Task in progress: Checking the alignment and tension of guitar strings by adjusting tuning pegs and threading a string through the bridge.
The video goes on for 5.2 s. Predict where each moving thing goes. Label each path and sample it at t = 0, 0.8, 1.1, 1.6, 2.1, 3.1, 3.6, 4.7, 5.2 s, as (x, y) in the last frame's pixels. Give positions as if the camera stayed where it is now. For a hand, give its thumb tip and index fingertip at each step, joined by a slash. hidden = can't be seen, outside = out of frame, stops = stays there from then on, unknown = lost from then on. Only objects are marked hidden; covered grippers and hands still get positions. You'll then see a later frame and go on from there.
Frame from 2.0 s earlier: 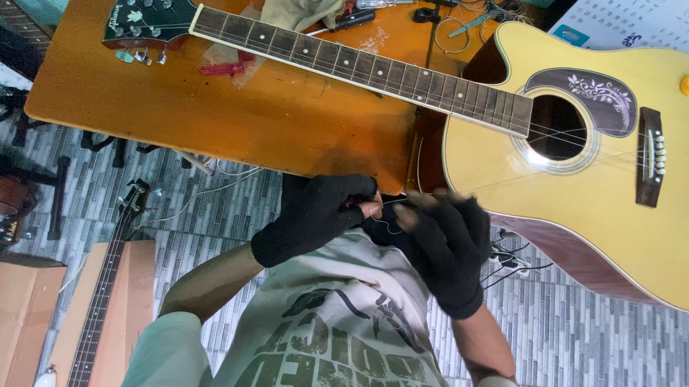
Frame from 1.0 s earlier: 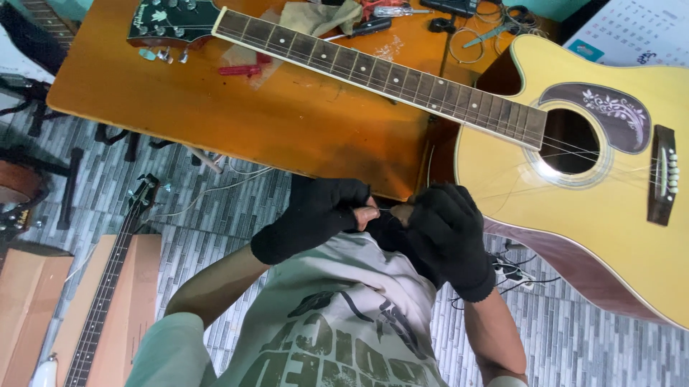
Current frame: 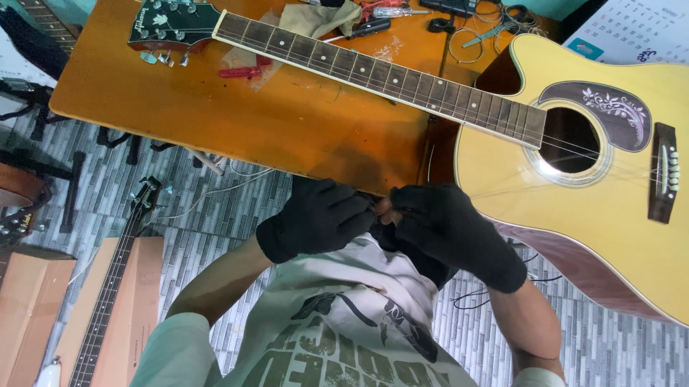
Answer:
thin metal guitar string: (388, 211) (371, 192) (369, 186) (374, 185) (375, 192) (381, 188) (391, 182) (383, 196) (376, 200)
left hand: (374, 220)/(363, 217) (357, 191)/(350, 193) (353, 186)/(351, 184) (366, 188)/(359, 185) (367, 180)/(368, 180) (366, 193)/(365, 190) (367, 217)/(377, 184) (371, 176)/(366, 180) (363, 201)/(366, 198)
right hand: (383, 222)/(381, 212) (391, 199)/(383, 172) (372, 195)/(380, 174) (373, 191)/(381, 183) (372, 201)/(384, 176) (381, 202)/(390, 186) (381, 194)/(389, 189) (383, 204)/(390, 194) (370, 199)/(385, 197)

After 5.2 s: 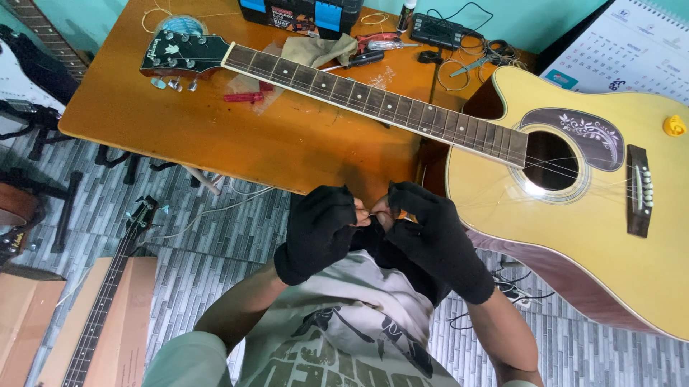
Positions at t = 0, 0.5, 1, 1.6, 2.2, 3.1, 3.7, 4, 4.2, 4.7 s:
thin metal guitar string: (374, 215) (372, 214) (372, 213) (379, 210) (382, 211) (381, 210) (378, 213) (373, 213) (371, 216) (379, 235)
left hand: (362, 216)/(365, 213) (363, 200)/(364, 210) (366, 202)/(363, 210) (363, 200)/(360, 208) (365, 206)/(368, 195) (379, 209)/(363, 211) (357, 201)/(362, 204) (364, 212)/(360, 227) (356, 216)/(361, 228) (356, 235)/(371, 221)
right hand: (368, 214)/(382, 212) (378, 210)/(380, 212) (376, 209)/(374, 212) (390, 212)/(394, 207) (387, 206)/(396, 201) (385, 227)/(396, 201) (380, 224)/(389, 212) (376, 218)/(381, 213) (381, 216)/(386, 215) (385, 233)/(388, 228)

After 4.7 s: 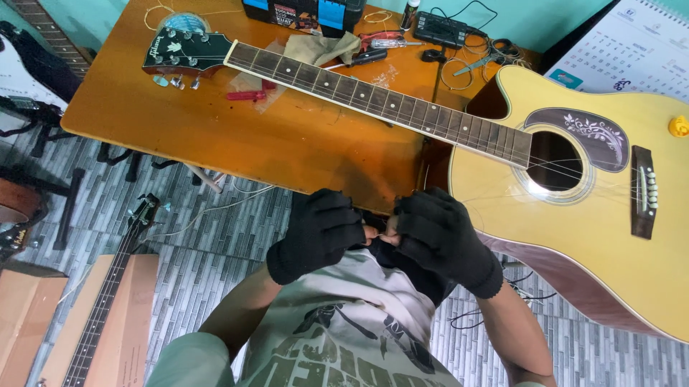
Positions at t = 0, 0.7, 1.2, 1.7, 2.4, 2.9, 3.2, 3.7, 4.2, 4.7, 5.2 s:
thin metal guitar string: (380, 235) (377, 238) (370, 233) (369, 246) (375, 220) (374, 221) (373, 217) (375, 217) (374, 209) stops
left hand: (357, 234)/(372, 221) (358, 250)/(367, 224) (358, 238)/(366, 223) (359, 246)/(371, 237) (363, 227)/(364, 225) (365, 226)/(364, 226) (364, 221)/(363, 221) (358, 231)/(355, 221) (368, 216)/(365, 206) (372, 207)/(364, 207) (382, 212)/(372, 193)
right hand: (387, 233)/(390, 228) (388, 245)/(389, 230) (374, 245)/(382, 228) (371, 253)/(377, 237) (377, 223)/(385, 221) (383, 224)/(389, 216) (376, 231)/(395, 222) (385, 225)/(386, 216) (373, 209)/(380, 209) (363, 210)/(376, 201) (383, 210)/(385, 204)

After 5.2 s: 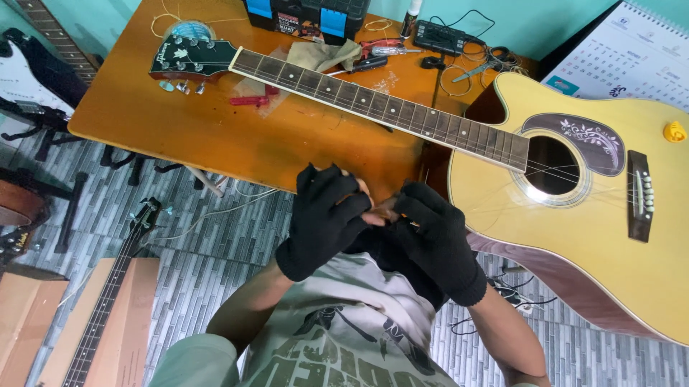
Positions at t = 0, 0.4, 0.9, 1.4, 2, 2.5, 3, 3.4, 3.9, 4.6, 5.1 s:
thin metal guitar string: (378, 209) (382, 212) (384, 217) stops
left hand: (384, 214)/(374, 196) (376, 210)/(371, 199) (382, 221)/(374, 205) (373, 216)/(369, 220) (376, 209)/(376, 202) (377, 206)/(376, 205) (370, 209)/(366, 213) (378, 216)/(364, 216) (381, 230)/(368, 217) (384, 225)/(373, 204) (385, 223)/(368, 218)
right hand: (385, 213)/(387, 207) (386, 213)/(384, 212) (390, 216)/(393, 215) (387, 223)/(397, 220) (387, 228)/(396, 224) (396, 229)/(395, 218) (384, 229)/(392, 222) (398, 227)/(395, 218) (388, 238)/(395, 217) (384, 236)/(392, 219) (381, 230)/(392, 218)

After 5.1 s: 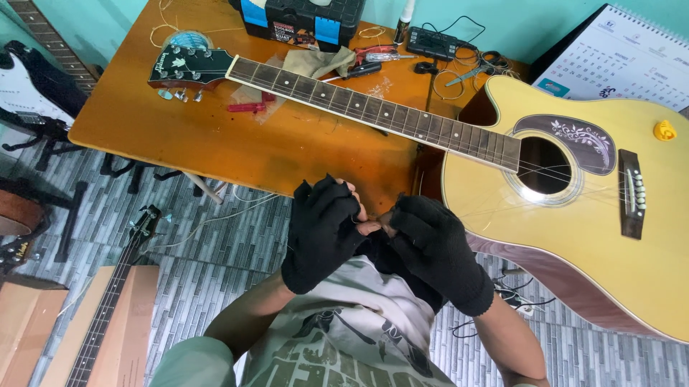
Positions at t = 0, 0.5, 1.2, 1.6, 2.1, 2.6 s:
thin metal guitar string: (376, 220) (376, 222) (375, 222) (371, 224) (349, 216) (352, 217)
left hand: (379, 223)/(363, 219) (383, 224)/(365, 221) (375, 222)/(358, 217) (375, 225)/(367, 212) (334, 205)/(345, 192) (342, 206)/(350, 212)
right hand: (376, 230)/(387, 218) (375, 230)/(386, 218) (375, 232)/(393, 226) (373, 238)/(379, 224) (350, 226)/(354, 209) (349, 225)/(353, 212)

